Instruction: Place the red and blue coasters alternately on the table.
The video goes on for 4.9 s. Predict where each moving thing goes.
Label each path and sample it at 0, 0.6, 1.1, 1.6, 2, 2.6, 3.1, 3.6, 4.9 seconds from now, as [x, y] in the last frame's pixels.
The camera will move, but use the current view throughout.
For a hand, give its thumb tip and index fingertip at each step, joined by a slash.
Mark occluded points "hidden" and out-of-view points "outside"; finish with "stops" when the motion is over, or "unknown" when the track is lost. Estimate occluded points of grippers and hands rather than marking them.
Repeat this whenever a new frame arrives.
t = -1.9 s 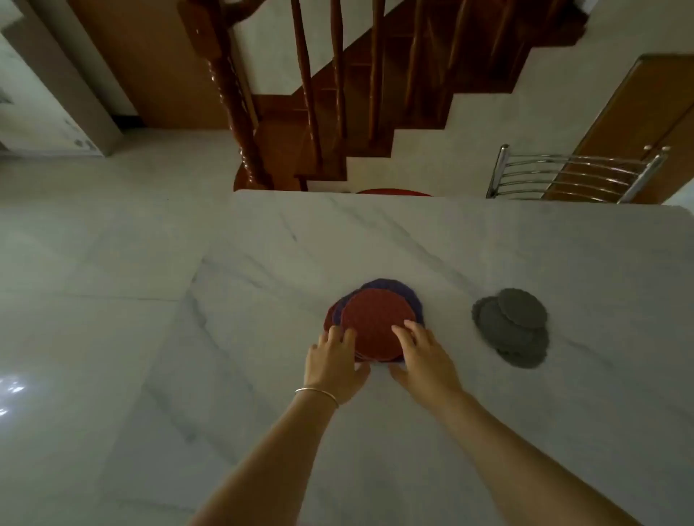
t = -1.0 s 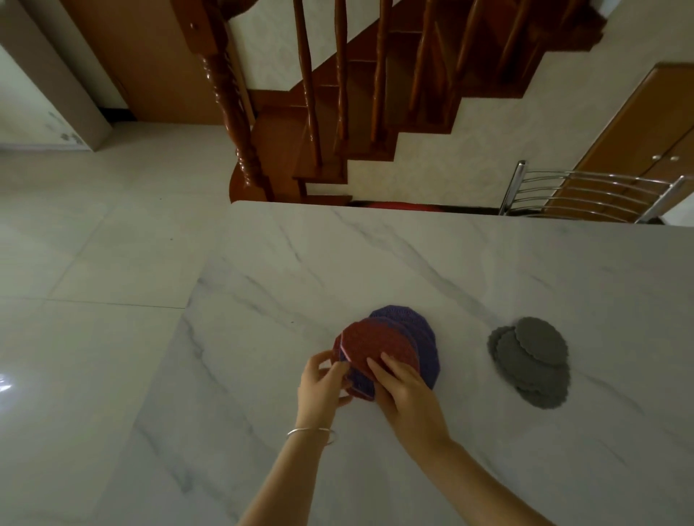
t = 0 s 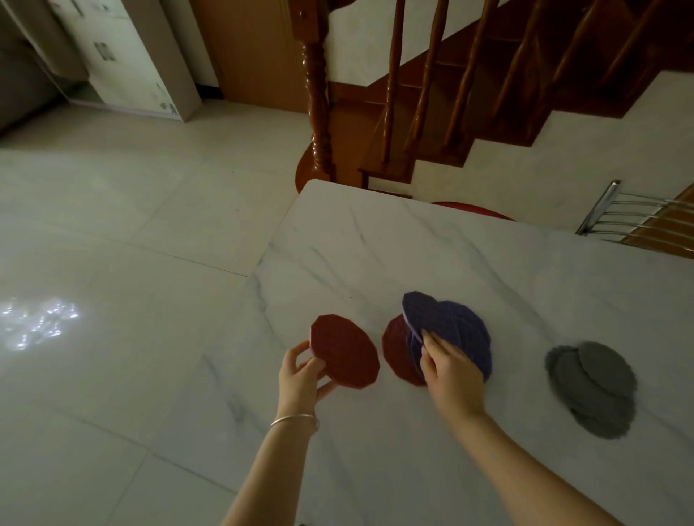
blue polygonal coaster: [429, 323] [351, 347] [350, 352] [345, 355] hidden hidden hidden hidden hidden
blue polygonal coaster: [449, 349] [449, 349] [449, 349] [351, 330] [350, 345] [353, 344] [353, 344] hidden hidden
blue polygonal coaster: [454, 334] [454, 334] [454, 334] [454, 334] [454, 334] [454, 334] [386, 301] [355, 342] hidden
blue polygonal coaster: hidden hidden hidden [441, 350] [441, 350] [441, 350] [441, 350] [441, 350] [347, 344]
left hand: [322, 363]/[316, 343] [330, 360]/[323, 342] [326, 367]/[320, 349] [301, 345]/[322, 346] [326, 348]/[325, 342] [337, 359]/[325, 336] [336, 358]/[322, 336] [338, 351]/[321, 335] [317, 348]/[306, 337]
right hand: [424, 354]/[425, 335] [361, 368]/[348, 344] [437, 386]/[443, 353] [369, 347]/[366, 331] [358, 370]/[343, 345] [467, 404]/[469, 368] [406, 338]/[405, 320] [366, 377]/[358, 356] [337, 362]/[333, 339]

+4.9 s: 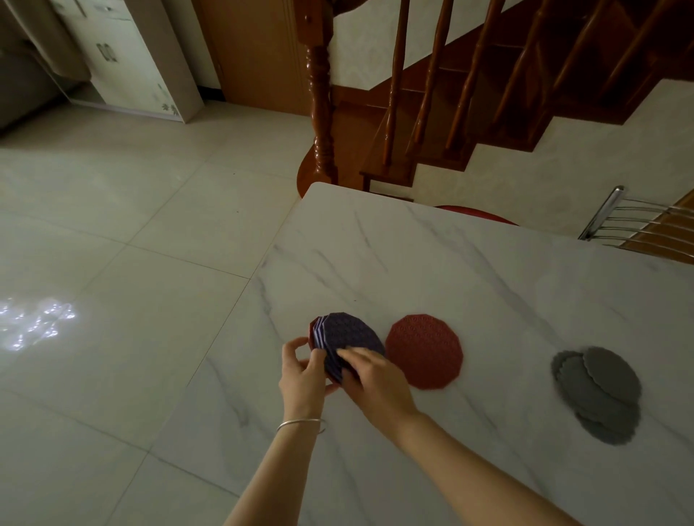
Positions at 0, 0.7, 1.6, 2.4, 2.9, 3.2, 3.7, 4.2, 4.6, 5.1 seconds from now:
blue polygonal coaster: [355, 347] [354, 349] hidden hidden hidden hidden hidden hidden hidden outside
red polygonal coaster: [424, 351] [424, 351] [359, 344] [511, 333] outside outside outside outside outside outside
left hand: [323, 351]/[311, 340] [328, 360]/[306, 343] [338, 354]/[325, 350] [475, 334]/[469, 327] outside outside outside outside outside outside
right hand: [343, 365]/[339, 342] [420, 398]/[423, 362] [363, 363]/[345, 344] [537, 353]/[553, 340] outside outside outside outside outside outside

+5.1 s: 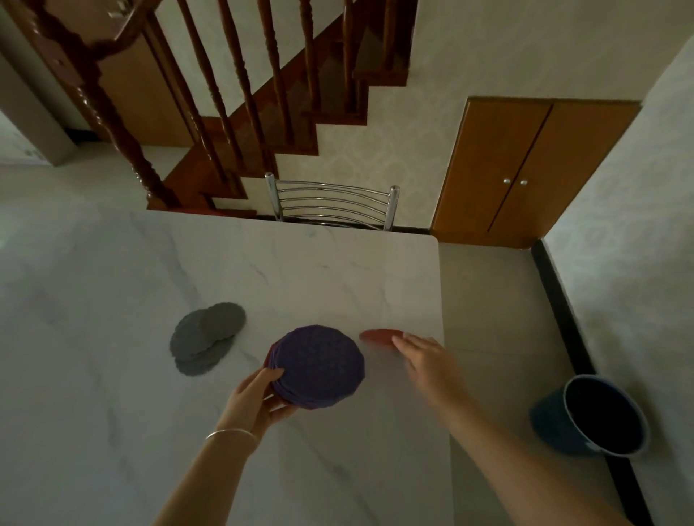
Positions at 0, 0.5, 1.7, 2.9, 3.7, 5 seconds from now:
blue polygonal coaster: hidden hidden hidden [131, 405] [105, 425] outside
blue polygonal coaster: [320, 363] [319, 354] [331, 351] [214, 395] [232, 462] [240, 460]
red polygonal coaster: [385, 337] [395, 358] stops
left hand: [283, 374]/[287, 368] [279, 367]/[285, 362] [298, 364]/[304, 359] [74, 413]/[84, 406] [43, 443]/[60, 433] outside
right hand: [408, 354]/[395, 329] [400, 387]/[387, 365] [309, 395]/[321, 346] [202, 438]/[206, 406] [212, 525]/[211, 483] outside

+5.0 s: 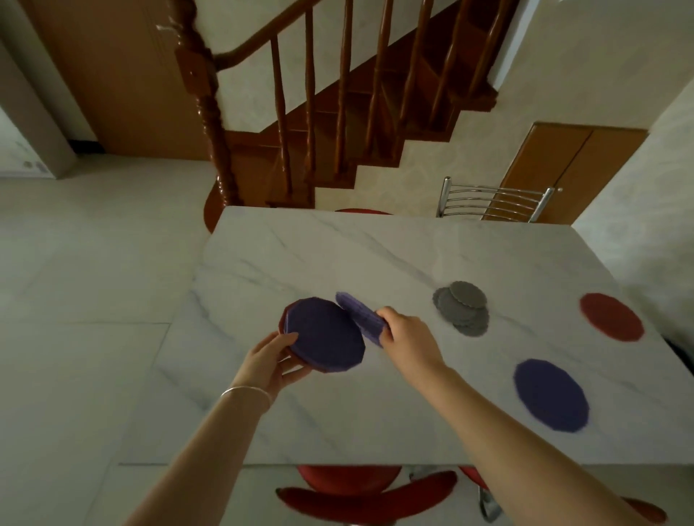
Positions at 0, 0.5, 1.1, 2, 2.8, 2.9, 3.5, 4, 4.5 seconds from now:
red polygonal coaster: hidden hidden hidden hidden hidden hidden [230, 205] [232, 210] [229, 221]
blue polygonal coaster: hidden hidden hidden hidden [132, 261] [145, 252] [236, 205] [236, 212] [232, 223]
blue polygonal coaster: [324, 334] [276, 351] [285, 364] [238, 300] [154, 245] [177, 240] [267, 251] [249, 278] [245, 286]
blue polygonal coaster: [363, 318] [351, 370] [346, 385] stops
left hand: [300, 337]/[303, 334] [247, 357]/[253, 350] [258, 368]/[260, 365] [212, 302]/[227, 304] [111, 254]/[125, 253] [125, 244]/[136, 244] [213, 200]/[223, 201] [222, 200]/[231, 205] [223, 213]/[230, 214]
right hand: [390, 327]/[382, 320] [357, 399]/[341, 382] [354, 417]/[339, 403] [213, 327]/[232, 295] [135, 254]/[143, 244] [164, 245]/[167, 239] [241, 270]/[248, 244] [219, 268]/[230, 264] [199, 286]/[211, 276]

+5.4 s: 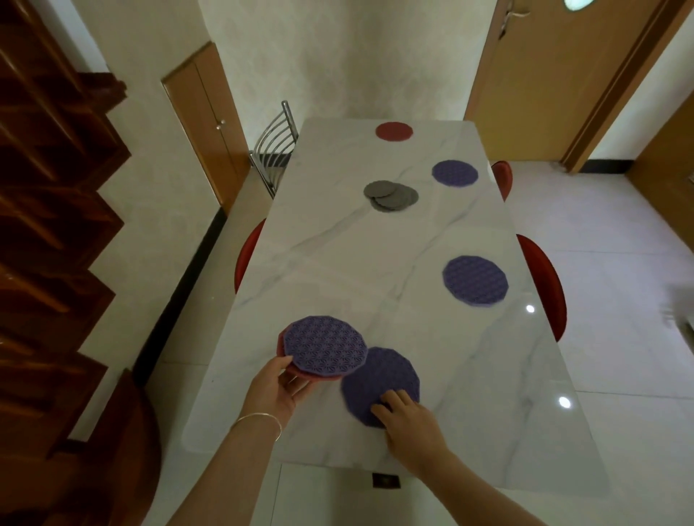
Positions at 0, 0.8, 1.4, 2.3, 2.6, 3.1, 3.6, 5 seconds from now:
red polygonal coaster: [319, 351] [190, 248] [230, 195] [320, 200] [321, 201] [305, 216] [297, 218] [327, 150]
blue polygonal coaster: [325, 345] [225, 246] [263, 198] [364, 261] [335, 291] [315, 307] [308, 304] [298, 327]
left hand: [298, 362]/[303, 353] [167, 244]/[177, 241] [208, 189]/[208, 188] [302, 173]/[308, 178] [304, 178]/[309, 182] [289, 193]/[294, 196] [283, 195]/[287, 198] [316, 129]/[331, 130]
right hand: [390, 438]/[378, 415] [165, 244]/[184, 253] [230, 188]/[235, 183] [311, 220]/[319, 217] [284, 243]/[296, 236] [263, 258]/[277, 258] [264, 263]/[286, 253] [305, 147]/[314, 135]

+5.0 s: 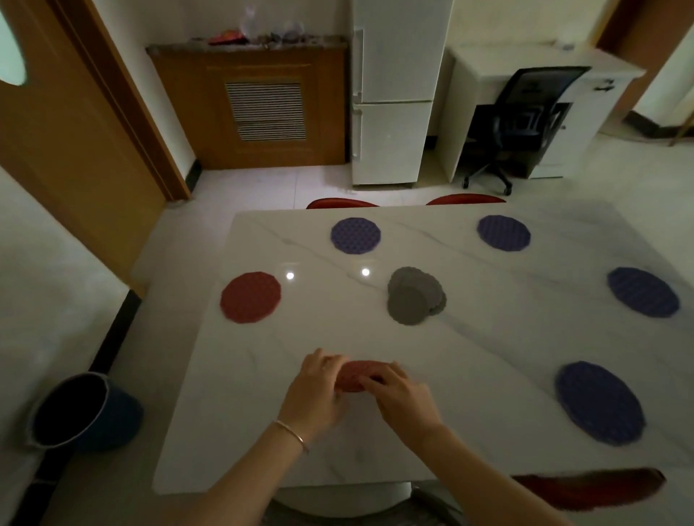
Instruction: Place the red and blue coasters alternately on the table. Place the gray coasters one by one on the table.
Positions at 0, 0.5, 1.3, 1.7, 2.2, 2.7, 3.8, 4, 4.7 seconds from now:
red polygonal coaster: [361, 375] [359, 395] [355, 411] stops
small gray scalloped coaster: [408, 305] [408, 305] [408, 305] [408, 305] [408, 305] [411, 307] [380, 319] [379, 319] [382, 308]
small gray scalloped coaster: hidden hidden hidden hidden [418, 291] [418, 291] [409, 272] [380, 308] [384, 296]
left hand: [341, 389]/[347, 356] [337, 426]/[345, 413] [335, 472]/[340, 457] [392, 367]/[397, 352] [411, 324]/[409, 310] [407, 309]/[398, 299] [372, 325]/[370, 316] [374, 323]/[371, 316] [373, 311]/[376, 313]
right hand: [380, 412]/[362, 391] [373, 427]/[349, 414] [375, 451]/[352, 442] [437, 359]/[423, 343] [450, 316]/[429, 304] [436, 317]/[419, 301] [422, 282]/[418, 280] [399, 316]/[398, 312] [410, 318]/[400, 302]

